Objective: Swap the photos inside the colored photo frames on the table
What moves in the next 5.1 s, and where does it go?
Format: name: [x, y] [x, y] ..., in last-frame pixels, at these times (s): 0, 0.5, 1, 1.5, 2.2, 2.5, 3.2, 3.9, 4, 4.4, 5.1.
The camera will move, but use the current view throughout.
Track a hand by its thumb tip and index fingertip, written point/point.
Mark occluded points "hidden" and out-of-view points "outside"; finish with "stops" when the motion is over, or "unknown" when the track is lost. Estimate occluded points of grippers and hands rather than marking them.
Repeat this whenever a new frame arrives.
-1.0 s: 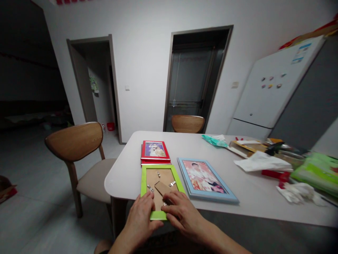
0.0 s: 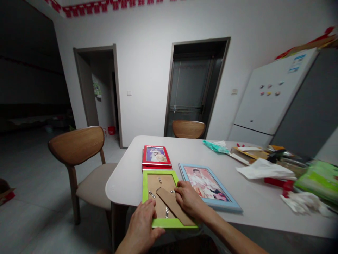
lime green photo frame: [164, 197] [163, 197] [163, 198] [162, 197] [168, 181] [190, 173] [209, 183] [206, 179] stops
larger red photo frame: [157, 155] [157, 155] [157, 155] [157, 155] [157, 155] [157, 155] [157, 155] [156, 157] [155, 164] [159, 178] [165, 195]
purple family portrait photo: [157, 155] [157, 155] [157, 155] [157, 155] [157, 155] [157, 155] [157, 155] [156, 157] [156, 163] [161, 176] hidden
left hand: [159, 234]/[156, 204] [159, 235]/[158, 206] [158, 238]/[157, 207] [158, 239]/[157, 209] [164, 206]/[164, 202] [179, 186]/[164, 172] [191, 202]/[186, 184] [152, 176]/[150, 175] [151, 174]/[150, 175] [151, 178]/[148, 171] [174, 225]/[184, 219]
right hand: [177, 193]/[176, 198] [153, 198]/[153, 199] [164, 182]/[160, 182] [159, 176]/[160, 177] [173, 185]/[167, 186] [195, 173]/[193, 166] [215, 172]/[212, 167] [153, 172]/[153, 168] [151, 180]/[152, 177] [170, 164]/[168, 157] [181, 193]/[172, 181]

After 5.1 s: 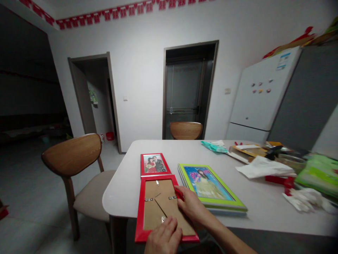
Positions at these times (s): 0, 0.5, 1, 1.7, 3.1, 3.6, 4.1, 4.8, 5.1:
larger red photo frame: [163, 205] [164, 206] [163, 206] [163, 207] [166, 207] [167, 208] [168, 210] [168, 207] [172, 204]
larger brown backing board: [163, 204] [163, 204] [160, 206] [158, 207] [163, 205] [163, 206] [147, 194] [130, 204] [119, 206]
left hand: [175, 237]/[185, 230] [164, 245]/[161, 216] [158, 246]/[153, 233] [159, 247]/[153, 233] [164, 247]/[157, 232] [162, 243]/[157, 217] [135, 197]/[131, 187] [119, 211]/[118, 198] [158, 224]/[157, 204]
right hand: [181, 200]/[171, 188] [176, 199]/[173, 201] [169, 212]/[163, 209] [167, 228]/[159, 224] [161, 186]/[159, 182] [171, 209]/[167, 202] [162, 194]/[161, 187] [184, 200]/[180, 191] [186, 194]/[183, 178]

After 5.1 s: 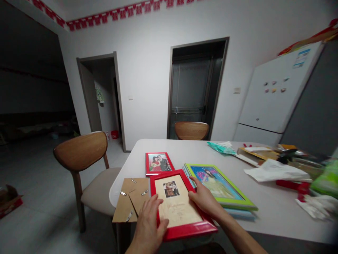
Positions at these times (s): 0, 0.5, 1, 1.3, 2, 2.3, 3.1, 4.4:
larger brown backing board: [133, 199] [133, 199] [133, 199] [133, 199] [133, 199] [133, 199] [133, 199] [138, 192]
purple family portrait photo: [176, 200] [173, 191] [148, 199] [149, 201] [147, 200] [152, 189] [176, 200] [174, 200]
left hand: [163, 220]/[162, 200] [178, 214]/[180, 193] [137, 213]/[133, 199] [136, 217]/[131, 201] [156, 225]/[156, 199] [150, 199]/[152, 182] [163, 223]/[161, 204] [127, 214]/[135, 201]
right hand: [191, 192]/[188, 177] [187, 186]/[186, 174] [189, 196]/[184, 192] [187, 199]/[182, 195] [162, 198]/[158, 183] [158, 181]/[158, 171] [185, 189]/[176, 180] [147, 208]/[145, 190]

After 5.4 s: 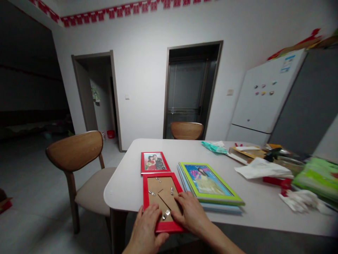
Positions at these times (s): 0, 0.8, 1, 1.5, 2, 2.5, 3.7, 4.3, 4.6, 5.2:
larger red photo frame: [164, 200] [162, 200] [162, 200] [162, 199] [162, 199] [160, 199] [161, 199] [182, 172] [209, 176] [203, 179]
purple family portrait photo: hidden hidden hidden hidden hidden hidden hidden [183, 171] [209, 175] [203, 178]
left hand: [165, 236]/[163, 212] [159, 237]/[158, 221] [160, 237]/[159, 217] [160, 234]/[157, 212] [159, 233]/[157, 209] [159, 237]/[155, 206] [160, 234]/[163, 211] [174, 182]/[159, 170] [199, 198]/[195, 182] [197, 211]/[186, 184]
right hand: [174, 211]/[174, 201] [168, 195]/[169, 196] [170, 194]/[171, 198] [167, 212]/[161, 208] [164, 211]/[157, 211] [151, 198]/[149, 200] [171, 174]/[168, 173] [194, 176]/[190, 167] [220, 173]/[216, 167] [218, 179]/[218, 177]

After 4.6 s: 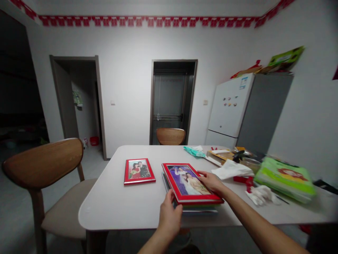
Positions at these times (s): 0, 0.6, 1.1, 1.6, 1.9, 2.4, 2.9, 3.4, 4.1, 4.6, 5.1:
smaller red photo frame: [139, 171] [139, 171] [139, 171] [138, 171] [135, 197] [133, 191] [134, 202] [137, 207] stops
smaller brown backing board: hidden hidden hidden hidden hidden hidden [132, 199] [135, 205] stops
photo of couple with red dress: [139, 169] [139, 169] [139, 169] [138, 170] [136, 195] [134, 186] hidden hidden hidden hidden hidden
left hand: [180, 206]/[177, 189] [179, 219]/[169, 192] [174, 216]/[169, 190] [146, 188]/[140, 176] [146, 236]/[143, 210] [141, 209]/[138, 191] [121, 218]/[110, 205] [128, 235]/[126, 215] [131, 244]/[132, 221] [131, 246]/[132, 230] [132, 245]/[133, 228]
right hand: [199, 177]/[195, 172] [197, 183]/[198, 181] [198, 184]/[197, 181] [156, 198]/[151, 188] [153, 200]/[154, 189] [153, 191]/[152, 182] [139, 209]/[137, 197] [143, 218]/[137, 207] [133, 209]/[130, 209] [128, 196]/[129, 196] [134, 191]/[132, 191]

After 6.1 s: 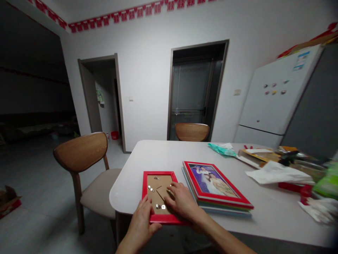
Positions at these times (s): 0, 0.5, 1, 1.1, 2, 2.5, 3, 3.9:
smaller red photo frame: [163, 195] [165, 198] [165, 195] [165, 195] [168, 191] [167, 191] [167, 198] [168, 199]
smaller brown backing board: [162, 194] [165, 188] [127, 192] [128, 194] [125, 195] stops
photo of couple with red dress: hidden hidden [163, 193] [163, 193] [167, 190] [160, 184] [143, 197] [146, 196]
left hand: [157, 227]/[156, 215] [156, 205]/[151, 189] [123, 193]/[124, 190] [121, 193]/[122, 189] [153, 205]/[150, 187] [171, 201]/[169, 179] [128, 208]/[122, 196] [140, 215]/[148, 201]
right hand: [167, 196]/[168, 193] [168, 192]/[166, 185] [178, 194]/[176, 186] [180, 194]/[177, 186] [181, 183]/[182, 170] [178, 181]/[176, 165] [184, 197]/[178, 184] [182, 199]/[178, 188]

